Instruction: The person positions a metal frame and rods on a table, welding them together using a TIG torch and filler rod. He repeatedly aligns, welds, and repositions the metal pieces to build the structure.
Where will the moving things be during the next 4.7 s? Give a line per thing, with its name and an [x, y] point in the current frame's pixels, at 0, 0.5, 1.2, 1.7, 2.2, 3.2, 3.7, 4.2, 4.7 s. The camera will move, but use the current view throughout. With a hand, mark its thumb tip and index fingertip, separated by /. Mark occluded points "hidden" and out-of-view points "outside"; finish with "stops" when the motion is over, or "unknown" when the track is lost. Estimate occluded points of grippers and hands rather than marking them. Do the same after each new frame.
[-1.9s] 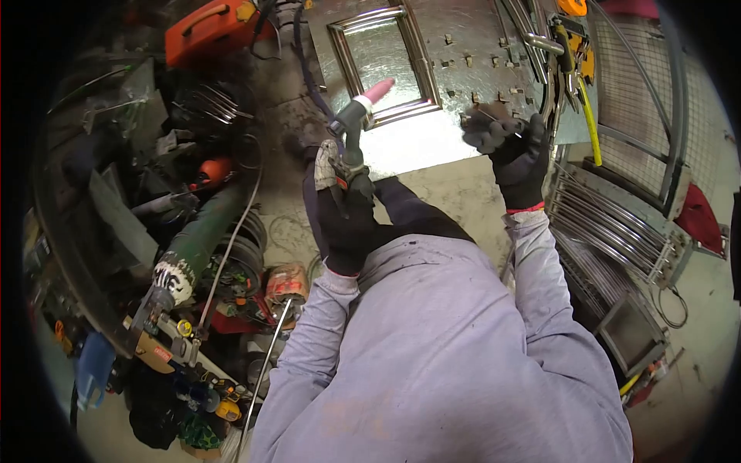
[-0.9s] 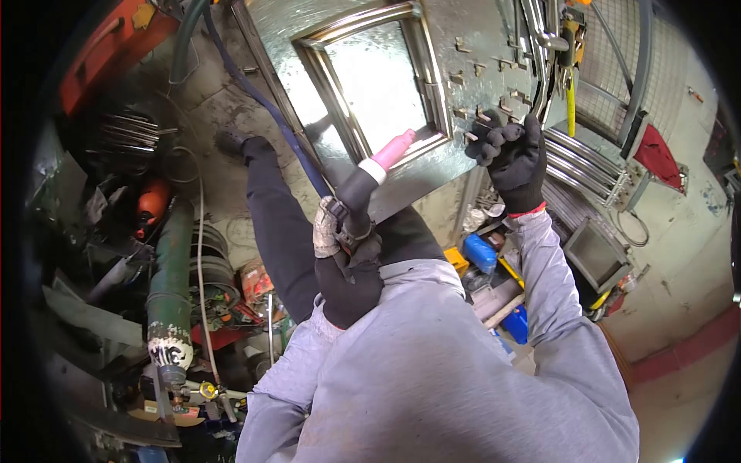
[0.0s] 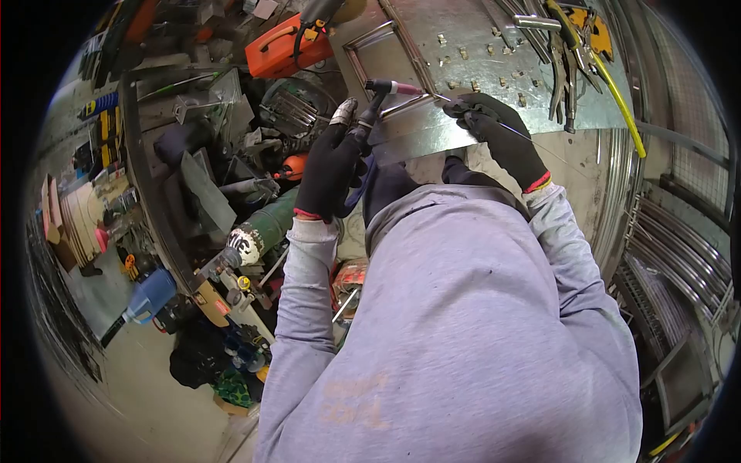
right hand: [471, 119]/[456, 102] [467, 110]/[451, 96] [463, 112]/[446, 97] [457, 111]/[445, 100] [464, 111]/[449, 98] [464, 121]/[450, 105] [472, 110]/[455, 99] stops

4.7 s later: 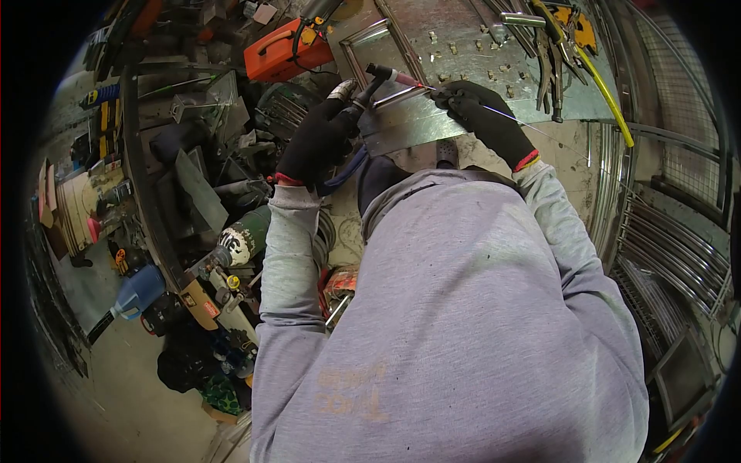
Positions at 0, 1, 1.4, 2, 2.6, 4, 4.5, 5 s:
thin metal filler rod: [511, 118] [510, 121] [511, 122] [510, 133] [510, 132] [509, 134] [508, 134] [508, 140]

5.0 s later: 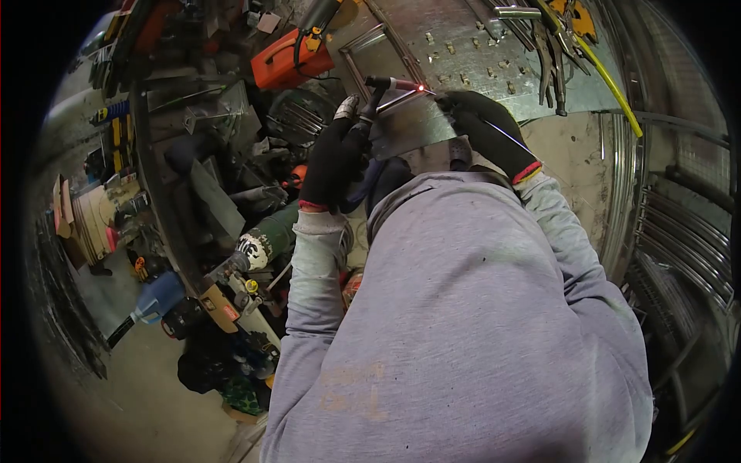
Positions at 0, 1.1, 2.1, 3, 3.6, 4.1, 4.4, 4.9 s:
thin metal filler rod: [511, 138] [510, 136] [518, 136] [520, 135] [522, 138] [522, 137] [522, 137] [534, 131]
left hand: [364, 124]/[358, 105] [371, 130]/[360, 107] [368, 130]/[359, 108] [367, 122]/[359, 103] [366, 123]/[359, 106] [368, 126]/[360, 108] [368, 128]/[367, 117] [367, 129]/[360, 104]
right hand: [459, 114]/[443, 99] [457, 116]/[442, 99] [473, 116]/[459, 103] [474, 115]/[460, 102] [473, 118]/[461, 105] [475, 116]/[461, 101] [474, 118]/[461, 102] [487, 111]/[474, 96]

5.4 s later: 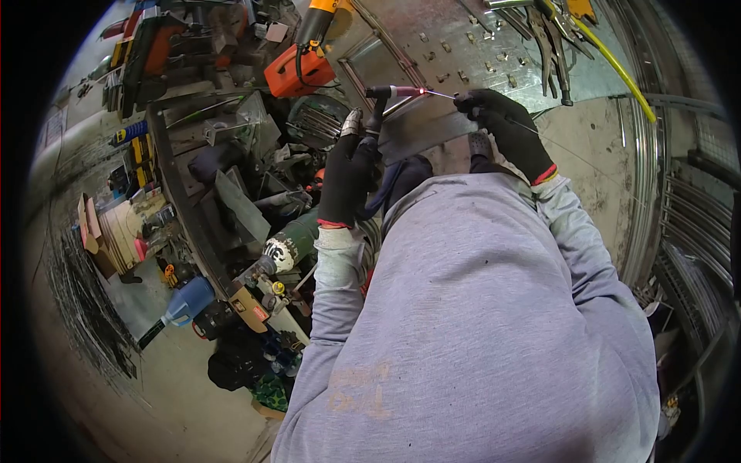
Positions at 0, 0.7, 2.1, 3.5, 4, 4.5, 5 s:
thin metal filler rod: [529, 128] [533, 123] [517, 100] [521, 104] stops
left hand: [372, 140]/[359, 117] [373, 143]/[369, 118] [362, 145]/[354, 124] [359, 134]/[354, 105] [357, 132]/[355, 111] stops
right hand: [479, 114]/[465, 99] [482, 114]/[468, 105] [485, 94]/[472, 87] [487, 104]/[477, 92] [485, 96]/[475, 86] [484, 95]/[475, 87] [487, 100]/[479, 93]

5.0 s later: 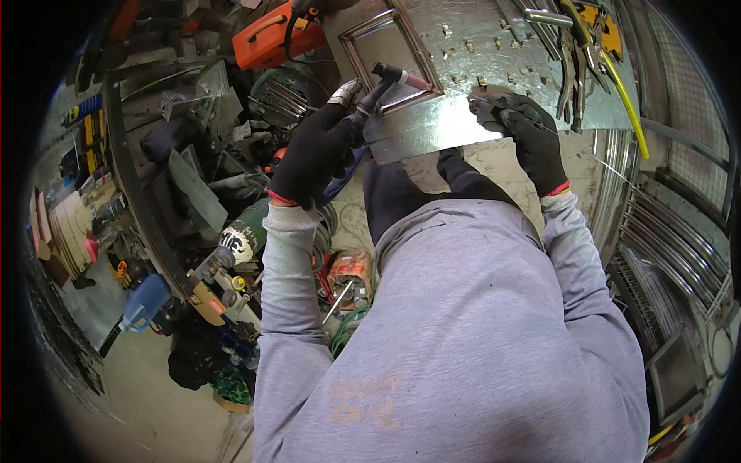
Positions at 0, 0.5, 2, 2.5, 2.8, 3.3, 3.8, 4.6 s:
TIG torch with pink nozzle: [376, 91] [377, 92] [382, 95] [384, 96] [384, 96] [386, 96] stops
thin metal filler rod: [540, 126] [542, 126] [545, 130] [548, 132] stops
left hand: [360, 120]/[359, 103] [357, 122]/[360, 101] [366, 123]/[359, 96] [371, 125]/[360, 95] [371, 125]/[360, 98] [368, 132]/[363, 105] [375, 138]/[364, 106] [375, 136]/[368, 112]

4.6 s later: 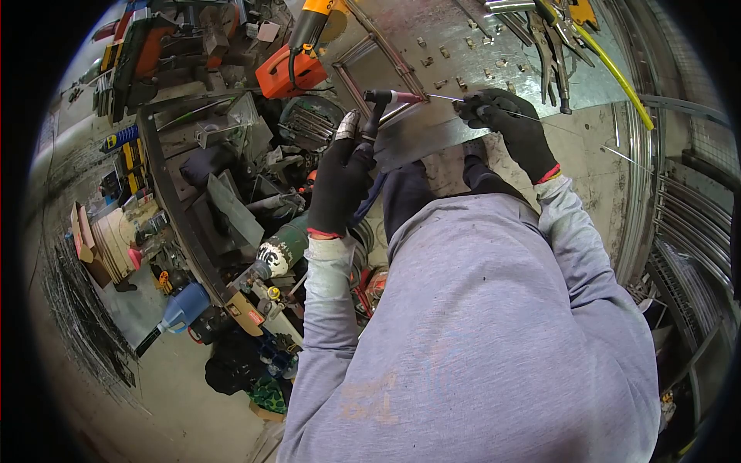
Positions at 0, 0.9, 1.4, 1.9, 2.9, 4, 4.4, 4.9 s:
TIG torch with pink nozzle: [376, 115] [347, 139] [355, 126] [356, 124] [355, 121] [352, 122] [379, 143] [386, 130]
thin metal filler rod: [535, 119] [530, 101] [493, 99] [515, 98] [544, 101] [533, 92] [533, 98] [552, 111]
left hand: [366, 146]/[361, 127] [360, 174]/[360, 167] [375, 161]/[370, 153] [392, 161]/[370, 145] [374, 155]/[348, 135] [377, 153]/[367, 143] [391, 178]/[377, 162] [394, 163]/[372, 145]
right hand: [485, 110]/[473, 95] [500, 85]/[475, 83] [499, 79]/[473, 91] [495, 82]/[470, 87] [496, 76]/[477, 81] [488, 72]/[472, 76] [492, 82]/[475, 81] [485, 92]/[470, 93]

